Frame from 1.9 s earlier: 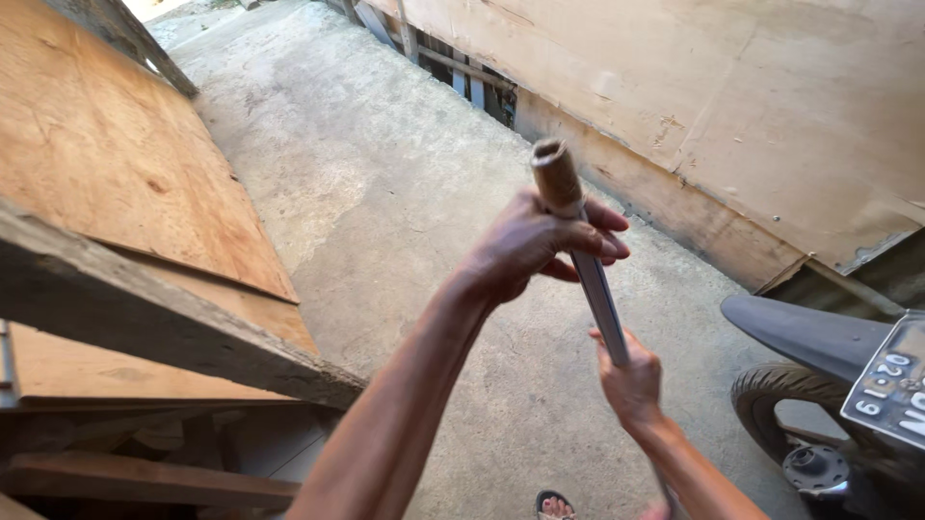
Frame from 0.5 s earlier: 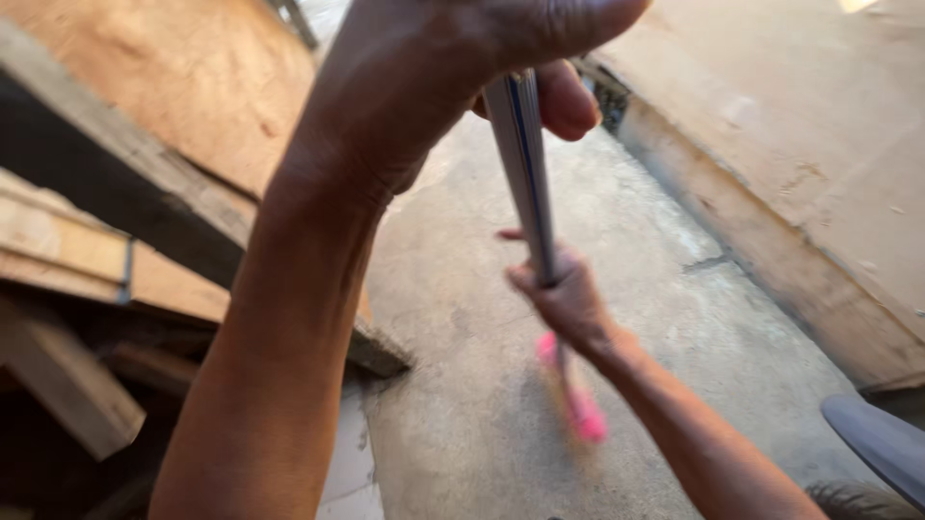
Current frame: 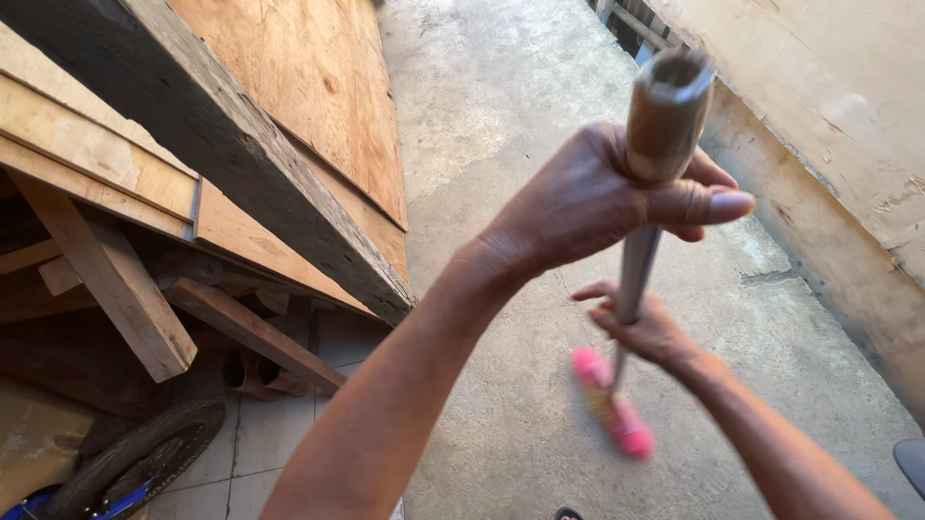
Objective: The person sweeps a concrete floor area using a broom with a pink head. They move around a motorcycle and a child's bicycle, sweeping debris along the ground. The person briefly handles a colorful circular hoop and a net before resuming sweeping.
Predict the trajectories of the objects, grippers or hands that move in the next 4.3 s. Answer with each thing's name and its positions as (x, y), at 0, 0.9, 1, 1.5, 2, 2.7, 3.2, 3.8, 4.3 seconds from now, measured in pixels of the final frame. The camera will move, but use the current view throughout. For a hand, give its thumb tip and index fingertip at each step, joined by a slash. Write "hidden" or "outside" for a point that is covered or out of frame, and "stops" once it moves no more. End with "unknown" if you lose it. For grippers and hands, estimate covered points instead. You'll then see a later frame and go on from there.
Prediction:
broom with pink head: (633, 282) (560, 177) (581, 175) (490, 40) (603, 46) (531, 37) (687, 22) outside outside
left hand: (726, 214)/(707, 215) (578, 80)/(582, 91) (575, 109)/(584, 116) outside outside outside outside outside outside
right hand: (591, 317)/(581, 307) (545, 224)/(537, 215) (578, 214)/(569, 203) (484, 121)/(474, 116) (584, 117)/(578, 114) (483, 89)/(476, 83) (666, 78)/(659, 71) (719, 82)/(713, 84) (804, 92)/(797, 93)

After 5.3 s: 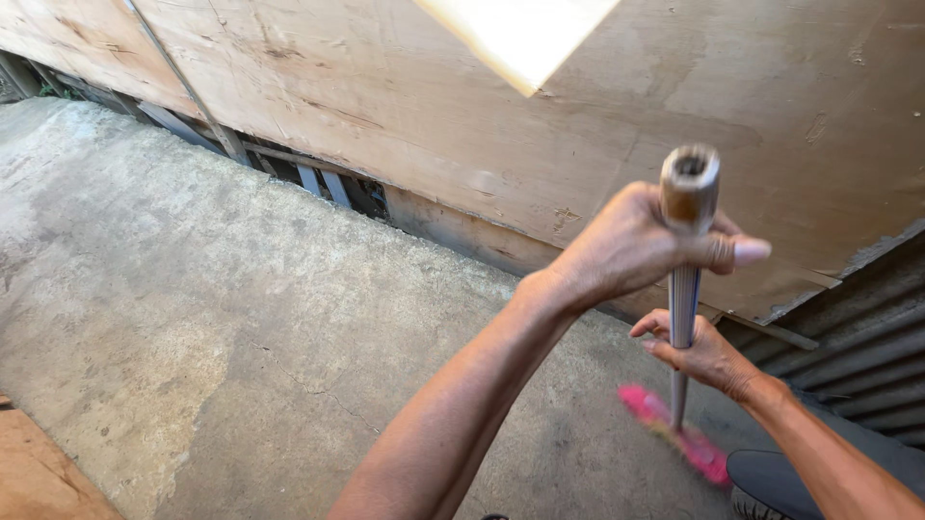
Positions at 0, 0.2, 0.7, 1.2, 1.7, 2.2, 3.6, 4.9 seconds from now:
broom with pink head: (682, 315) (679, 305) (161, 380) (78, 314) outside outside (151, 161) (194, 321)
left hand: (763, 256)/(734, 251) (710, 283)/(703, 269) (81, 256)/(109, 258) outside outside outside outside/(31, 40) (138, 198)/(140, 209)
right hand: (645, 344)/(635, 335) (651, 317)/(643, 312) (188, 443)/(179, 438) (140, 358)/(137, 352) outside (42, 274)/(36, 272) (211, 213)/(210, 207) (218, 381)/(210, 383)

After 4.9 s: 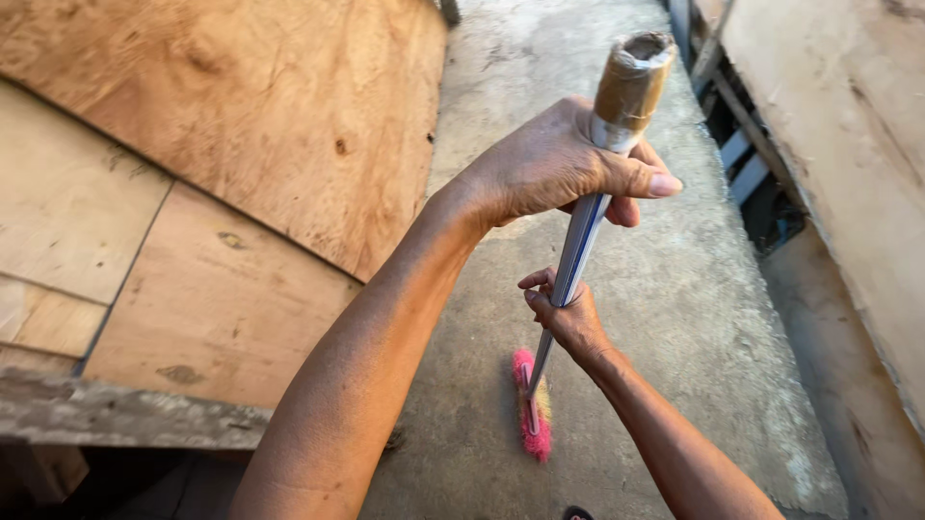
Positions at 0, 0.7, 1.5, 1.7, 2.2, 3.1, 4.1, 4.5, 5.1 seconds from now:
broom with pink head: (569, 267) (426, 394) (633, 432) outside (458, 516) (669, 475) (326, 494) (174, 468) (195, 298)
left hand: (677, 191)/(655, 185) (422, 404)/(432, 383) (702, 479)/(724, 445) outside outside/(411, 472) outside outside/(269, 475) outside (82, 203)/(69, 199)
right hand: (527, 295)/(521, 289) (424, 389)/(419, 370) (597, 423)/(593, 404) (786, 483)/(778, 472) (460, 495)/(448, 478) (606, 463)/(598, 446) (335, 475)/(330, 464) (233, 462)/(230, 450) (195, 308)/(198, 272)

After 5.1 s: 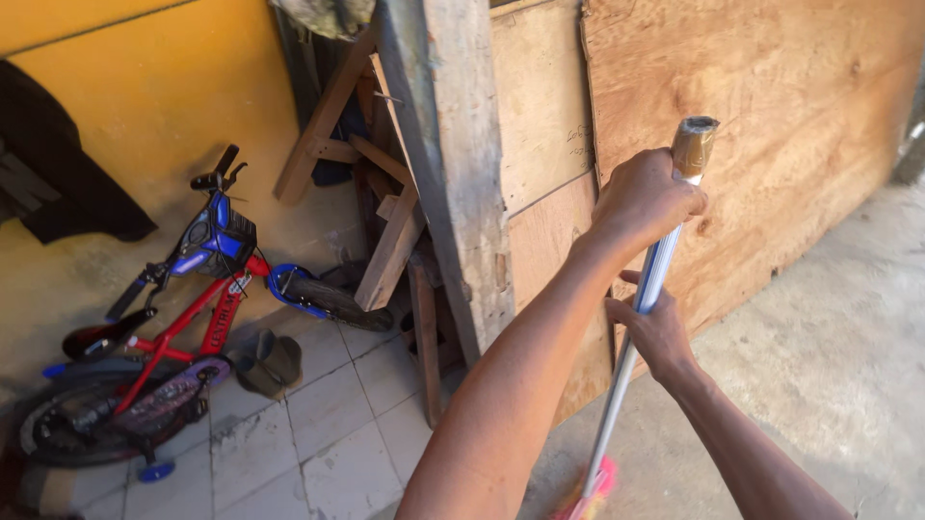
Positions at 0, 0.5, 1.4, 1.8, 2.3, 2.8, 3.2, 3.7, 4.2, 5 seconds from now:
broom with pink head: (642, 311) (607, 290) (666, 193) (650, 183) (609, 142) (582, 118) (573, 95) hidden hidden hidden
left hand: (701, 206)/(684, 192) (634, 185)/(619, 171) (667, 95)/(657, 87) (637, 62)/(619, 62) (587, 44)/(577, 47) (561, 43)/(553, 48) (558, 38)/(546, 43) outside outside outside
right hand: (609, 306)/(625, 278) (571, 281)/(566, 274) (686, 190)/(665, 172) (721, 144)/(699, 138) (672, 74)/(659, 68) (655, 13)/(644, 5) outside outside outside outside

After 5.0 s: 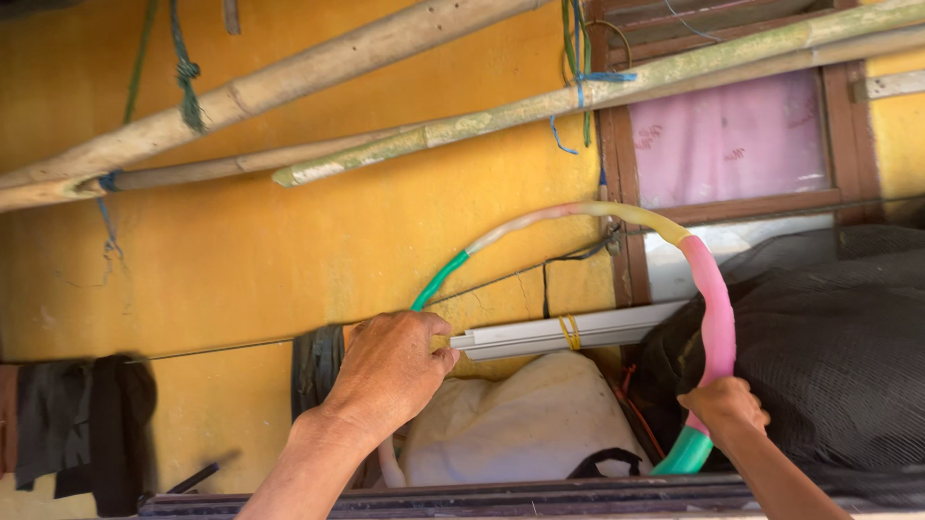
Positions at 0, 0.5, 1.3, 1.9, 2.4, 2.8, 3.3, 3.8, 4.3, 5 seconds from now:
multicolored hula hoop: (552, 361) (544, 349) (556, 288) (773, 277) (787, 352) (799, 343) (791, 322) (801, 328) (799, 323) (791, 296)
left hand: (455, 353)/(443, 334) (484, 326)/(469, 304) (399, 400)/(389, 377) (589, 374)/(576, 366) (815, 478)/(785, 416) outside/(803, 499) (870, 493)/(817, 432) (817, 484)/(771, 446) (793, 471)/(740, 444) (769, 446)/(733, 419)
right hand: (678, 396)/(738, 393) (674, 362)/(680, 367) (658, 238)/(673, 233) outside outside outside outside outside outside outside

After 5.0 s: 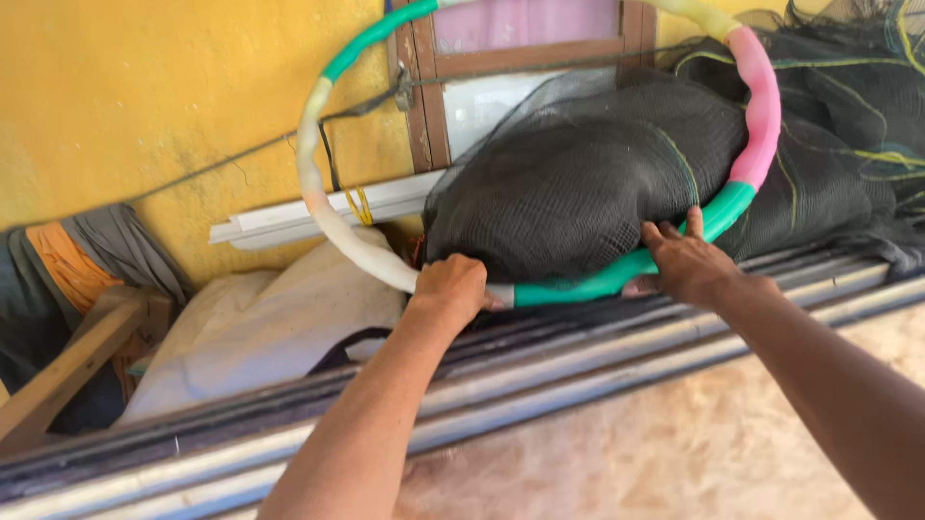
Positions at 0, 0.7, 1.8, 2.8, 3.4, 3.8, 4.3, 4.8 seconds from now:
multicolored hula hoop: (538, 142) (536, 129) (469, 121) (589, 112) (627, 120) (616, 123) (607, 128) (602, 121)
left hand: (498, 307)/(472, 284) (503, 307)/(483, 287) (509, 273)/(487, 225) (624, 258)/(600, 199) (586, 239)/(597, 199) (584, 242)/(592, 202) (614, 260)/(604, 206) (619, 269)/(606, 217)
right hand: (628, 289)/(650, 220) (589, 291)/(621, 231) (710, 273)/(717, 220) (687, 235)/(675, 218) (697, 250)/(688, 223) (724, 198)/(724, 182) (718, 216)/(721, 194) (729, 232)/(709, 205)

